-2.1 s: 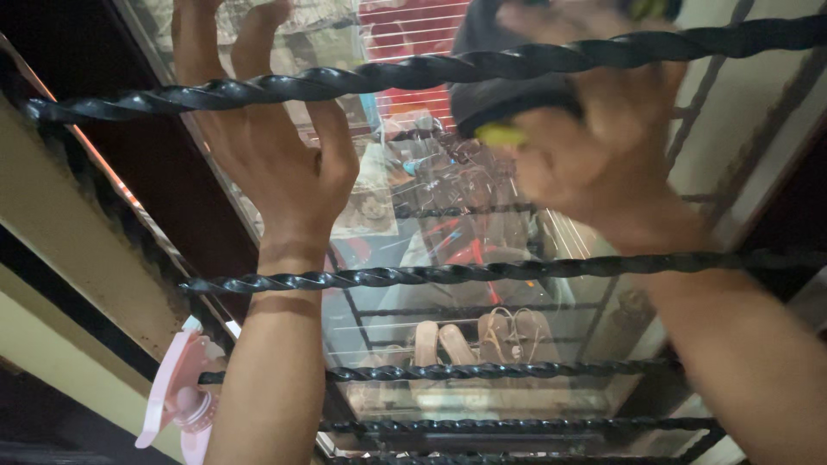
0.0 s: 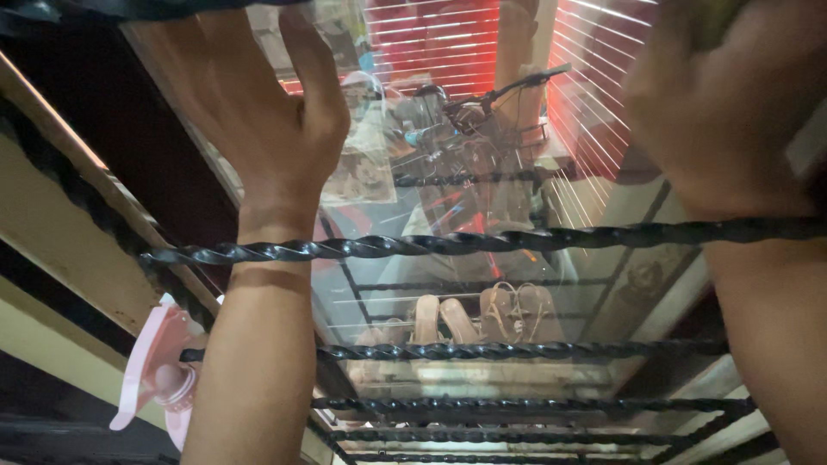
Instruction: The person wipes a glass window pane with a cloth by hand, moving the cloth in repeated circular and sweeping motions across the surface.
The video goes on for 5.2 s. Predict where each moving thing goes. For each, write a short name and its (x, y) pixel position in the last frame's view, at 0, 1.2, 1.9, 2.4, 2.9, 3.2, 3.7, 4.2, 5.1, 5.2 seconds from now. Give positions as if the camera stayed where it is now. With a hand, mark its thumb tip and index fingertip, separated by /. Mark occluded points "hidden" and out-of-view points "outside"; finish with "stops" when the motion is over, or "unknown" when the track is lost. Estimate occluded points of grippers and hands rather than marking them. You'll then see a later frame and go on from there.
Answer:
dark gray and yellow cloth: hidden (734, 8) (676, 12) (752, 6) (640, 17) (583, 23) (551, 26) (602, 12) outside outside
left hand: (303, 19)/outside (297, 34)/outside (296, 30)/outside (298, 29)/outside (302, 32)/outside (302, 36)/outside (300, 42)/outside (297, 41)/outside stops

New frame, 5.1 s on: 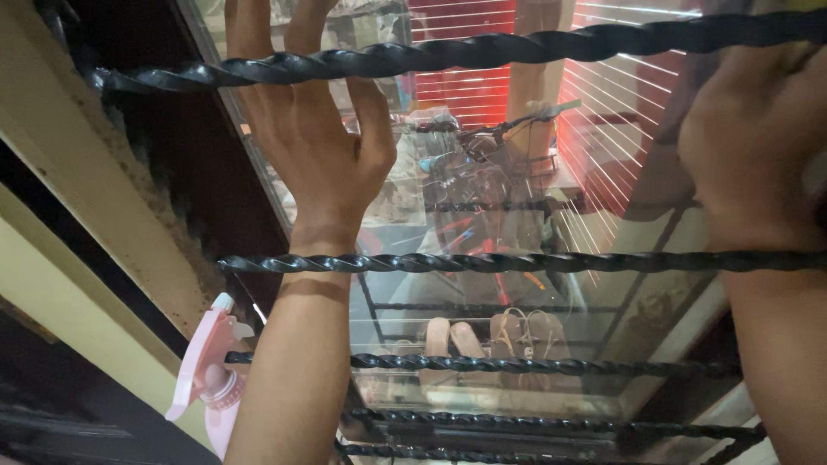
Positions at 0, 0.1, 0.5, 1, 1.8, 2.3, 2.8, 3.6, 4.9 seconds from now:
dark gray and yellow cloth: (762, 10) (758, 19) (693, 51) (719, 65) (752, 5) outside outside outside (705, 24)
left hand: (353, 74)/outside (352, 73)/outside (353, 70)/(328, 5) (354, 75)/(327, 9) (348, 73)/outside (358, 70)/outside (353, 77)/outside (370, 90)/(371, 37) (391, 100)/(394, 46)
right hand: (697, 85)/(704, 55) (691, 87)/(698, 57) (679, 75)/(684, 37) (695, 75)/(695, 31) (745, 54)/outside (742, 47)/outside (735, 55)/(728, 7) (712, 68)/(708, 23) (718, 88)/(710, 34)

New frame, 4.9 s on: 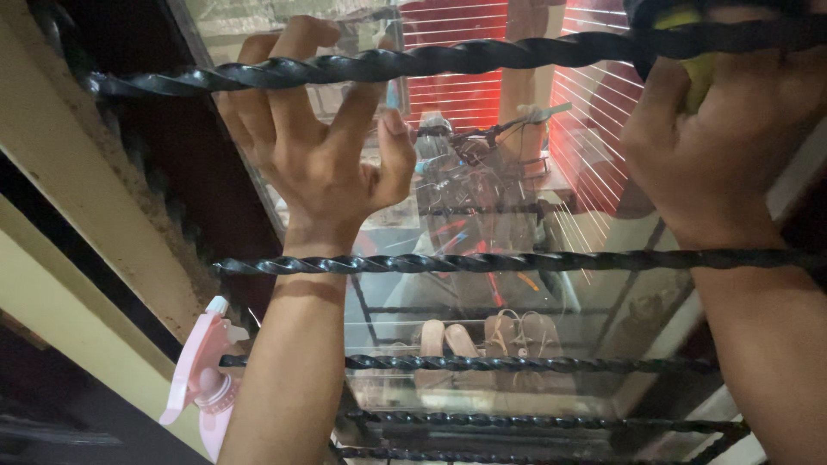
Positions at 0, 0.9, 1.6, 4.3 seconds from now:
dark gray and yellow cloth: (691, 31) (693, 64) (692, 63) (737, 84)
left hand: (385, 107)/(387, 54) (380, 106)/(377, 64) (381, 109)/(373, 63) (361, 90)/(334, 28)
right hand: (706, 93)/(697, 40) (695, 83)/(697, 69) (701, 89)/(692, 58) (685, 98)/(692, 70)

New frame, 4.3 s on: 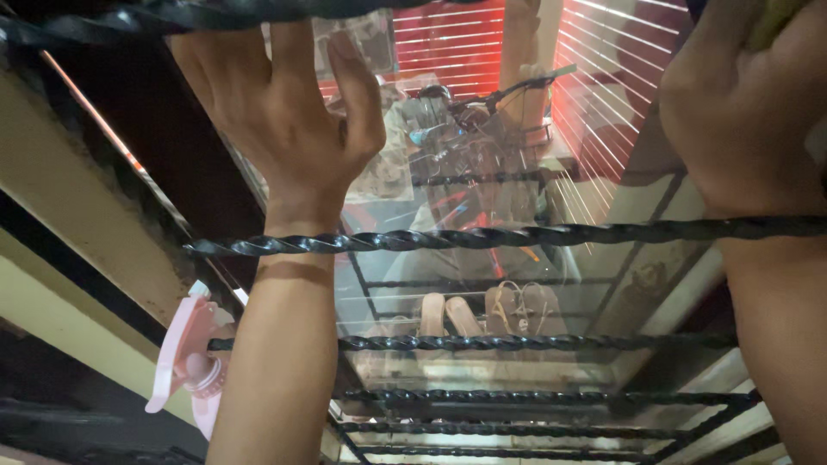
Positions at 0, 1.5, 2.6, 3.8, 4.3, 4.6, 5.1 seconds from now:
dark gray and yellow cloth: (769, 21) outside outside outside outside outside outside
right hand: (707, 41)/(717, 6) (635, 45)/(625, 0) (588, 40)/(576, 35) outside (652, 26)/(650, 10) (636, 10)/outside outside

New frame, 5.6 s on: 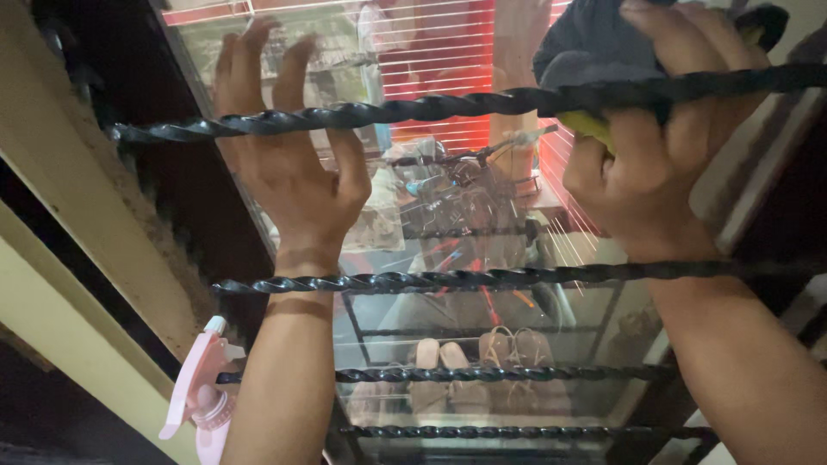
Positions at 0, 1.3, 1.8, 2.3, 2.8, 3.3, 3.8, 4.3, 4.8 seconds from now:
dark gray and yellow cloth: (605, 59) (593, 65) (581, 67) (578, 67) (578, 71) (589, 64) (631, 70) (638, 67) (660, 44)
left hand: (334, 118)/(308, 39) (332, 107)/(309, 42) (333, 110)/(313, 41) (329, 104)/(304, 37) (333, 105)/(310, 44) (334, 106)/(309, 45) (334, 111)/(310, 52) (333, 106)/(297, 42) (338, 106)/(279, 30)
right hand: (599, 109)/(574, 82) (622, 120)/(580, 85) (585, 102)/(572, 84) (612, 132)/(597, 109) (613, 123)/(595, 104) (623, 103)/(628, 111) (621, 108)/(621, 114) (631, 103)/(629, 102) (635, 95)/(631, 88)

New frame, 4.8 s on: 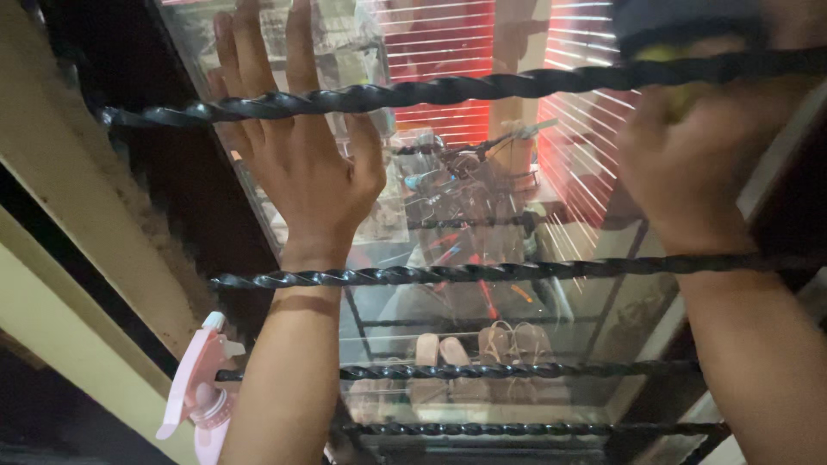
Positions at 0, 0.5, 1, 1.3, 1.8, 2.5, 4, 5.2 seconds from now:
dark gray and yellow cloth: (685, 36) (658, 28) (647, 39) (564, 80) (558, 80) (604, 66) (618, 61) (690, 45)
right hand: (656, 89)/(652, 82) (649, 98)/(639, 60) (628, 97)/(628, 90) (581, 119)/(581, 113) (578, 122)/(585, 116) (616, 111)/(625, 102) (619, 107)/(625, 92) (647, 105)/(654, 84)

